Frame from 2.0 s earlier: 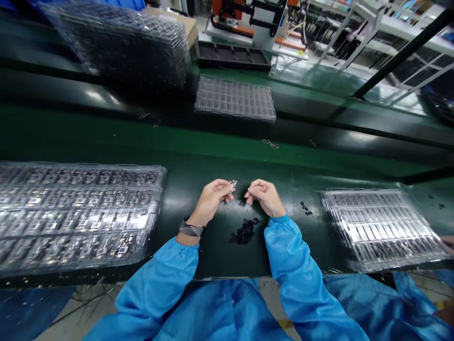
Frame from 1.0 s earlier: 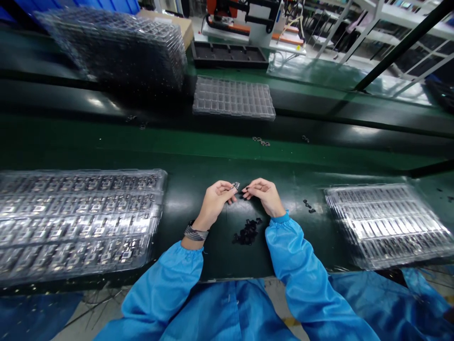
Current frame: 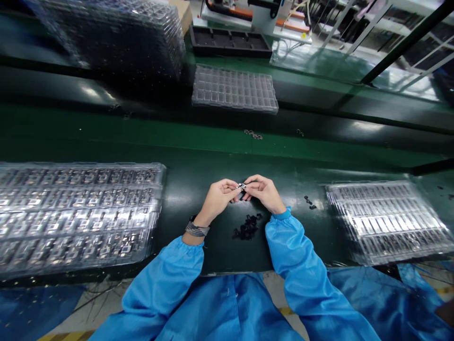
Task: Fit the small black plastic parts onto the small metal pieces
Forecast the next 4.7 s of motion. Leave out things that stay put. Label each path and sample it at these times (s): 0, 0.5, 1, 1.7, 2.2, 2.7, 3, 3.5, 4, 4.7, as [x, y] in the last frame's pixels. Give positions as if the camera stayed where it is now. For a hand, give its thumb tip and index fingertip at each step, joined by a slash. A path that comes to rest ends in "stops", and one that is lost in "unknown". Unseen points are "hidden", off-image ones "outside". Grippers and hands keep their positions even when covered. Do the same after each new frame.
small metal piece: [241, 187] [242, 188] [240, 183] [242, 186] [102, 232] [112, 248] [111, 246] [116, 244] hidden hidden
left hand: [245, 190]/[239, 188] [244, 190]/[239, 187] [242, 187]/[236, 187] [248, 190]/[239, 190] [113, 245]/[115, 234] [115, 246]/[114, 247] [110, 246]/[112, 247] [116, 247]/[114, 242] [143, 254]/[144, 253] [138, 255]/[141, 253]
right hand: [245, 189]/[246, 184] [247, 187]/[247, 182] [244, 184]/[243, 188] [242, 183]/[242, 189] [245, 185]/[245, 186] [244, 186]/[244, 186] [244, 185]/[244, 186] [244, 185]/[244, 186] [234, 198]/[233, 198] [166, 271]/[146, 250]

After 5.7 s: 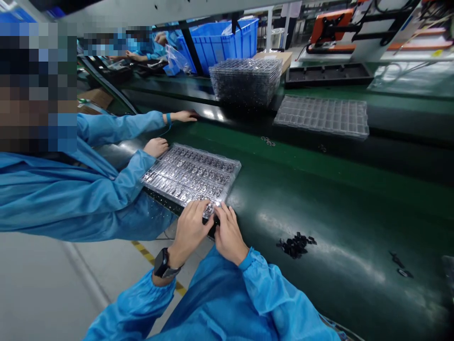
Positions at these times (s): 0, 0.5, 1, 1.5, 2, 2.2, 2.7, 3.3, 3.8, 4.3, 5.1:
small metal piece: hidden hidden hidden hidden hidden hidden [249, 133] [295, 182] [294, 190] [294, 190] [300, 200]
small black plastic part: hidden hidden hidden hidden hidden hidden hidden [301, 215] [304, 209] [305, 206] [306, 200]
left hand: [210, 212]/[211, 204] [212, 214]/[213, 205] [226, 187]/[224, 183] [262, 141]/[261, 137] [255, 143]/[250, 141] [252, 143]/[248, 140] [248, 133]/[246, 130] [302, 185]/[294, 185] [299, 190]/[293, 190] [299, 190]/[292, 190] [299, 201]/[303, 203]
right hand: [220, 231]/[213, 206] [230, 225]/[220, 213] [312, 206]/[310, 207] [295, 222]/[297, 219] [299, 219]/[301, 217] [303, 228]/[302, 222] [302, 233]/[299, 235] [303, 217]/[300, 213] [309, 210]/[306, 208] [308, 209]/[306, 205] [307, 205]/[306, 194]

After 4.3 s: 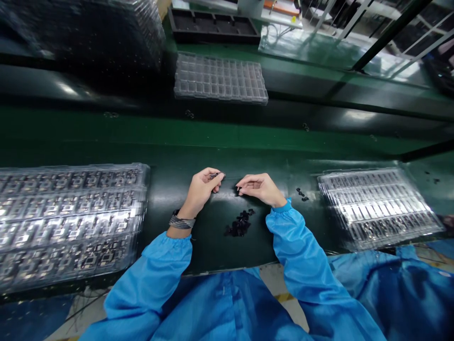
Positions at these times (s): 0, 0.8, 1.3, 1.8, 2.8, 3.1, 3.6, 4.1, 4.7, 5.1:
small metal piece: [223, 176] [231, 185] [229, 184] [228, 182] [234, 185] [233, 186] [233, 190] [233, 189] [233, 184] [235, 184]
left hand: [227, 175]/[222, 176] [230, 187]/[234, 187] [229, 186]/[231, 188] [228, 184]/[231, 179] [231, 189]/[233, 189] [229, 190]/[232, 190] [232, 195]/[232, 197] [234, 195]/[232, 198] [235, 189]/[229, 188] [236, 191]/[232, 185]
right hand: [239, 192]/[237, 187] [237, 189]/[233, 179] [237, 188]/[231, 183] [238, 187]/[231, 181] [236, 187]/[235, 183] [236, 187]/[235, 185] [239, 195]/[233, 187] [234, 190]/[235, 192] [233, 186]/[234, 189] [239, 185]/[238, 186]

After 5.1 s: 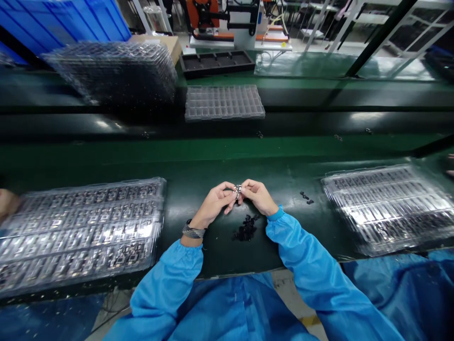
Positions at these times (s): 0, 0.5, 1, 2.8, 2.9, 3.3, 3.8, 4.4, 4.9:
small metal piece: [238, 189] [238, 191] [199, 229] hidden hidden hidden hidden hidden hidden
small metal piece: hidden hidden hidden hidden hidden [227, 146] [226, 178] [233, 185] [232, 184]
left hand: [239, 195]/[236, 191] [242, 195]/[234, 194] [195, 233]/[194, 236] unknown
right hand: [241, 189]/[241, 192] [239, 188]/[241, 191] [238, 191]/[235, 189] [242, 216]/[239, 217] [246, 217]/[240, 217] [240, 203]/[240, 201] [240, 185]/[242, 182] stops

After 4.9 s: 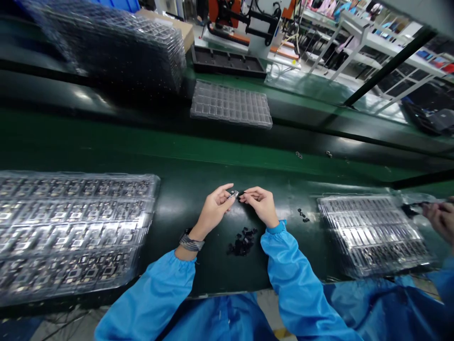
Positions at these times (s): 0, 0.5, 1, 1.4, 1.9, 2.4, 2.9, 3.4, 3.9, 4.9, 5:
small metal piece: [235, 193] [233, 193] [236, 195] [235, 196] [234, 197] [234, 198] [233, 199] [238, 200] [241, 198] [46, 271] [51, 266]
left hand: [236, 198]/[234, 186] [237, 198]/[235, 190] [237, 199]/[236, 192] [237, 200]/[237, 194] [237, 203]/[237, 195] [234, 202]/[236, 195] [236, 204]/[237, 196] [238, 205]/[242, 199] [243, 207]/[240, 197] [63, 270]/[52, 267] [63, 268]/[54, 264]
right hand: [243, 195]/[244, 194] [236, 201]/[236, 203] [237, 201]/[239, 202] [238, 202]/[238, 203] [238, 202]/[237, 203] [237, 202]/[236, 203] [236, 202]/[238, 202] [237, 200]/[239, 202] [249, 193]/[244, 203] [246, 220]/[247, 220] [244, 215]/[243, 215]

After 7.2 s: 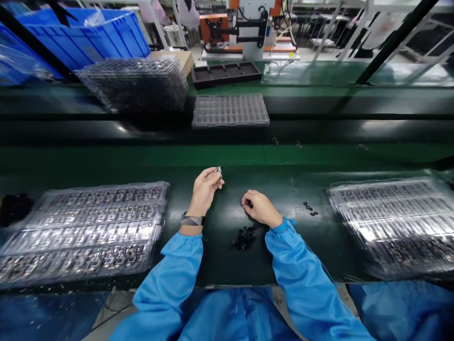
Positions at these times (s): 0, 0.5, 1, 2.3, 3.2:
small metal piece: [219, 170] [216, 180] [230, 186] [240, 194] [240, 194]
left hand: [221, 175]/[217, 171] [218, 184]/[215, 179] [232, 191]/[229, 187] [243, 200]/[239, 194] [241, 201]/[240, 193]
right hand: [247, 207]/[244, 208] [248, 206]/[243, 207] [244, 198]/[245, 196] stops

